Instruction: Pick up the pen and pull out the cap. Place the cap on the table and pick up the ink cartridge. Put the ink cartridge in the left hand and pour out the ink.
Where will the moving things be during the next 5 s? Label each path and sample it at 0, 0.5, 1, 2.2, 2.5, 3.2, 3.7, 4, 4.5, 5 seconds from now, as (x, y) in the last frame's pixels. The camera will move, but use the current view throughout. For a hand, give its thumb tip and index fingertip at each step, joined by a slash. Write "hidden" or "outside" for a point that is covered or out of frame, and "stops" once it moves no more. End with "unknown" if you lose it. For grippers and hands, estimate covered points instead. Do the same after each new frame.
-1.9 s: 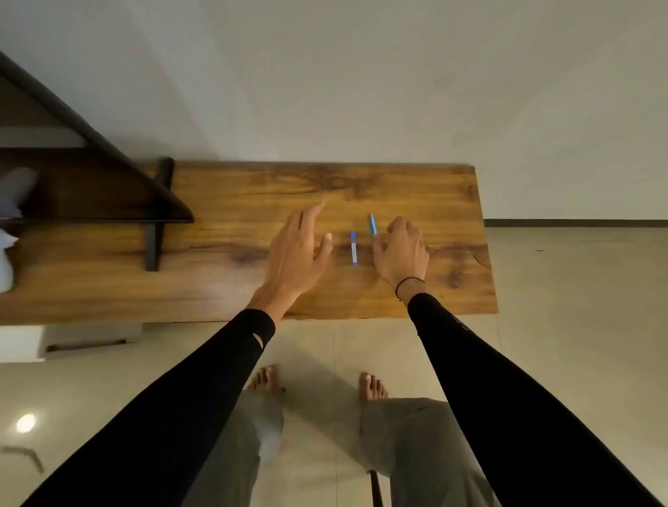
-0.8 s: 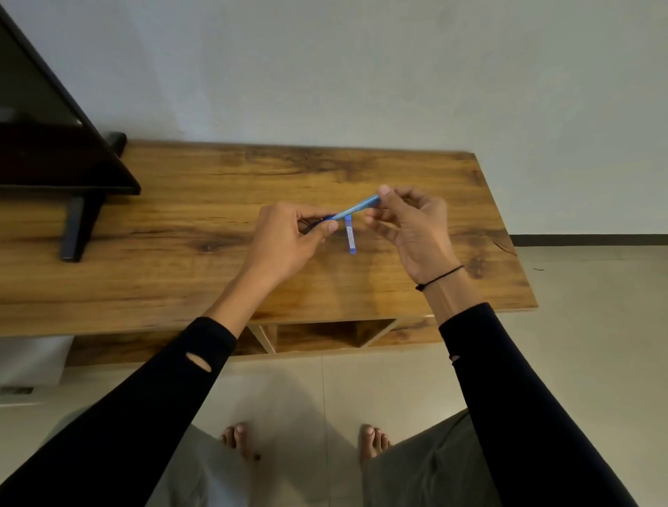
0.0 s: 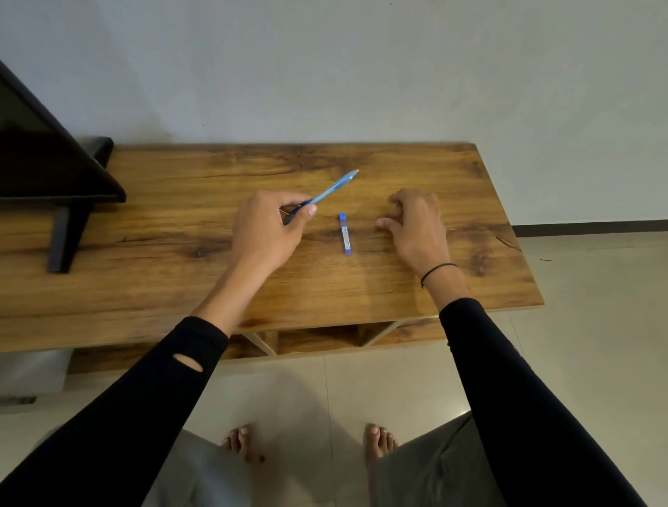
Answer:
blue mechanical pencil (pen): (320, 197) (334, 202) (332, 206) (342, 213) (308, 221) (305, 209) stops
translucent refill tube (cartridge): (345, 236) (345, 236) (345, 236) (345, 236) (342, 238) (342, 223) (344, 210) (352, 208) (358, 204) (356, 214)
small blue tube cap: (342, 216) (342, 216) (342, 216) (341, 219) (340, 219) (325, 210) (335, 206) (334, 207) (341, 237) hidden
tiny white eraser plug: (357, 171) (374, 180) (393, 182) hidden hidden hidden hidden hidden hidden hidden
left hand: (312, 203)/(311, 192) (325, 207)/(322, 193) (324, 210)/(322, 198) (349, 239)/(337, 245) (312, 234)/(303, 237) (319, 202)/(319, 212) (331, 202)/(332, 211) (331, 203)/(333, 210) (337, 228)/(331, 231) (336, 207)/(349, 217)
right hand: (382, 218)/(389, 204) (386, 183)/(384, 188) (398, 178)/(395, 185) (336, 212)/(346, 221) (333, 223)/(348, 226) (334, 228)/(343, 223) (342, 209)/(342, 216) (345, 202)/(365, 223) (360, 203)/(367, 215) (364, 216)/(357, 211)

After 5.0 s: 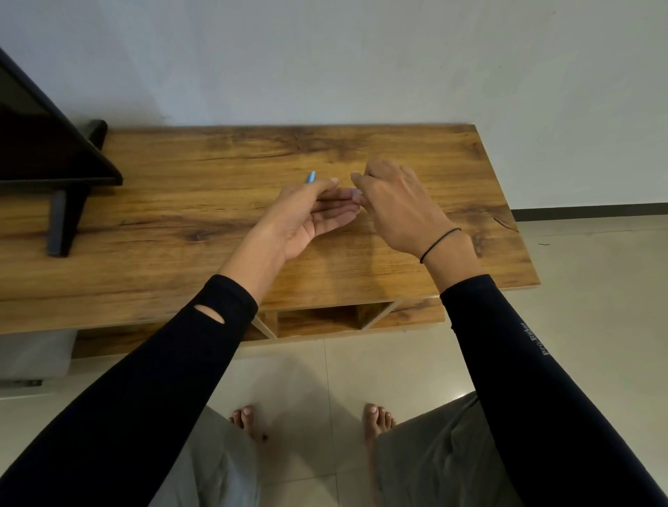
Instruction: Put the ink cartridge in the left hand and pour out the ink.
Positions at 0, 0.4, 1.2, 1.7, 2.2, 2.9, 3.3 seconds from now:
translucent refill tube (cartridge): (358, 193) (366, 196) (373, 199) (380, 191) (378, 187) (384, 168) (414, 179)
left hand: (339, 186)/(352, 196) (353, 199)/(361, 202) (366, 211)/(371, 207) (357, 181)/(379, 198) (325, 169)/(386, 198) (337, 176)/(381, 186) (329, 183)/(356, 174)
right hand: (367, 195)/(360, 190) (388, 189)/(368, 188) (382, 192)/(369, 190) (387, 186)/(370, 178) (386, 181)/(369, 177) (390, 165)/(371, 155) (408, 182)/(403, 174)

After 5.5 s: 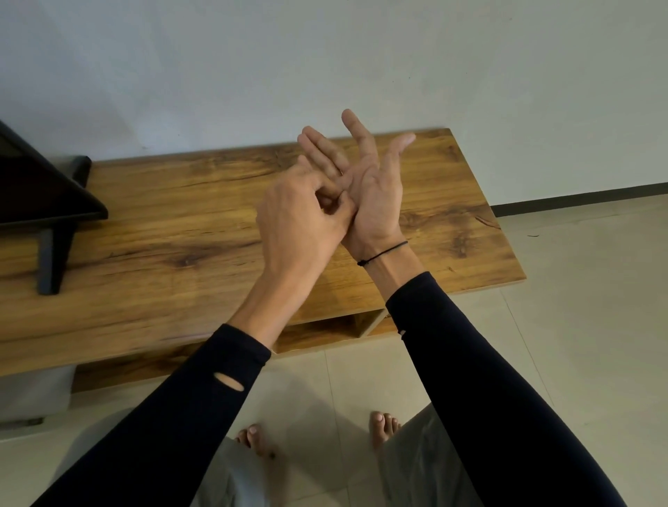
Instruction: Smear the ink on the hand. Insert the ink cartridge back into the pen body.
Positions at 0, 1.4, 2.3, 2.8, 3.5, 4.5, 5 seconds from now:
blue mechanical pencil (pen): hidden (288, 215) (316, 192) (315, 191) (316, 191) (307, 181) (317, 187)
left hand: (347, 176)/(338, 183) (304, 210)/(283, 207) (315, 195)/(313, 191) (315, 194)/(313, 190) (317, 194)/(314, 190) (308, 187)/(307, 181) (316, 194)/(315, 186)
right hand: (400, 143)/(339, 131) (341, 168)/(341, 168) (351, 158)/(348, 161) (351, 157)/(348, 159) (347, 160)/(346, 163) (384, 212)/(375, 201) (375, 179)/(375, 177)

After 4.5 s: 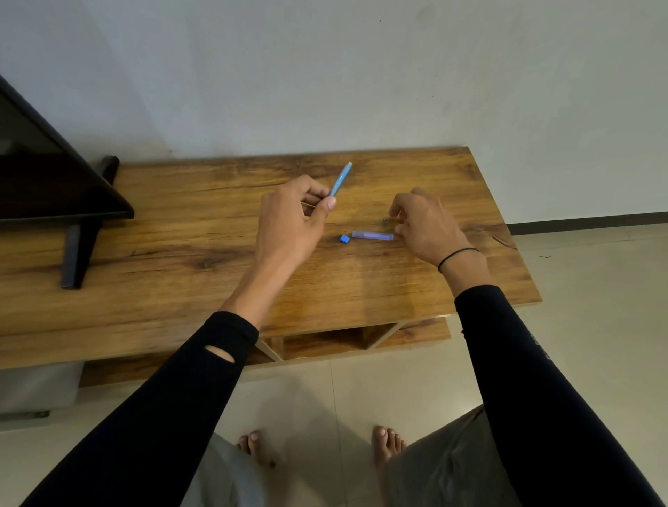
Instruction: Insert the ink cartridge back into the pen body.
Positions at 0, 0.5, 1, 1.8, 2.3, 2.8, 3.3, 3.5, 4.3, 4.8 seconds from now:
blue mechanical pencil (pen): (332, 193) (341, 200) (348, 210) (343, 220) (339, 207) (340, 211) (343, 214) (345, 213) (490, 42) outside
small clear pen cap: (383, 222) (383, 222) (383, 222) hidden hidden (380, 188) (375, 198) (375, 198) outside outside
tiny white eraser plug: hidden hidden (377, 188) (374, 207) (367, 186) (369, 193) hidden hidden hidden hidden
left hand: (331, 200)/(331, 193) (339, 207)/(338, 199) (346, 216)/(346, 209) (341, 221)/(338, 215) (337, 212)/(338, 206) (336, 216)/(335, 209) (339, 217)/(339, 210) (342, 216)/(341, 210) (427, 133)/(420, 49) (459, 125)/(453, 68)
right hand: (403, 227)/(394, 216) (396, 195)/(397, 193) (385, 187)/(381, 183) (378, 206)/(383, 188) (391, 224)/(378, 207) (389, 188)/(383, 184) (381, 198)/(372, 196) (377, 199)/(370, 197) outside/(577, 9) outside

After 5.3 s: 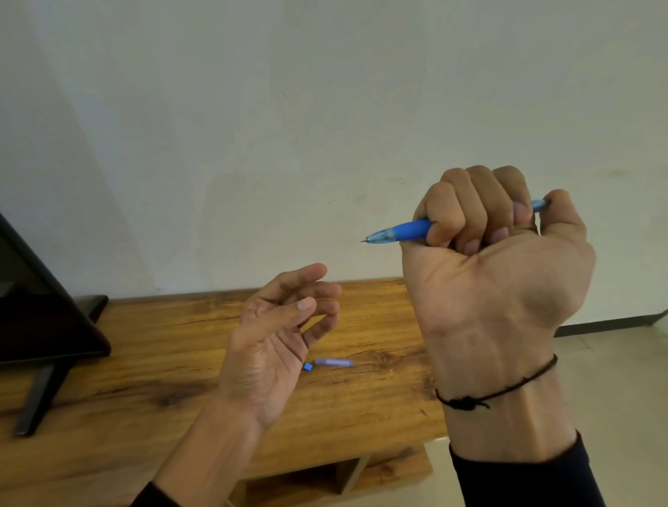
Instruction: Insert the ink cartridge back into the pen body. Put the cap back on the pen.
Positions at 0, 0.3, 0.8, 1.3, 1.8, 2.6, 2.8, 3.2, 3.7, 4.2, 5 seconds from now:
blue mechanical pencil (pen): (454, 223) (445, 228) (435, 226) (316, 293) (319, 302) (321, 342) stops
translucent refill tube (cartridge): (333, 363) (333, 363) (333, 363) (333, 363) (333, 363) (324, 362) (324, 358) (291, 343) (282, 338) (310, 338) (307, 348)
small blue tube cap: (307, 367) (307, 367) (307, 367) (307, 367) (307, 367) (307, 367) (307, 367) (307, 367) (309, 345) (311, 323) (313, 340)
small clear pen cap: (541, 205) (533, 207) (520, 201) (391, 241) (335, 258) (345, 320) stops
left hand: (323, 310)/(329, 271) (317, 306)/(324, 267) (312, 304)/(319, 269) (333, 304)/(338, 294) (317, 321)/(319, 324) (307, 365)/(297, 362) (301, 359)/(296, 362) (286, 316)/(297, 334) (285, 320)/(288, 336) (314, 337)/(303, 351) (313, 348)/(301, 350)
right hand: (540, 189)/(518, 227) (533, 191)/(508, 229) (528, 187)/(498, 219) (379, 217)/(358, 230) (328, 301)/(339, 299) (318, 358)/(327, 353) (316, 349)/(330, 350) (295, 341)/(299, 333) (314, 356)/(313, 361) (316, 325)/(312, 322) (311, 337)/(315, 339)

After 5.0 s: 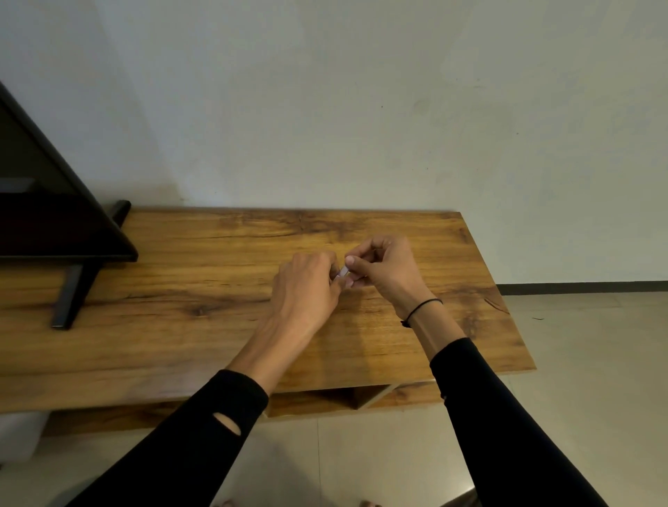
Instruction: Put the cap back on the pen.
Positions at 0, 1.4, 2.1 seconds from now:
translucent refill tube (cartridge): (342, 274) (358, 278) (366, 290)
left hand: (350, 273)/(337, 275) (362, 300)/(357, 242) (381, 311)/(357, 280)
right hand: (348, 262)/(352, 264) (360, 256)/(374, 235) (388, 251)/(402, 232)

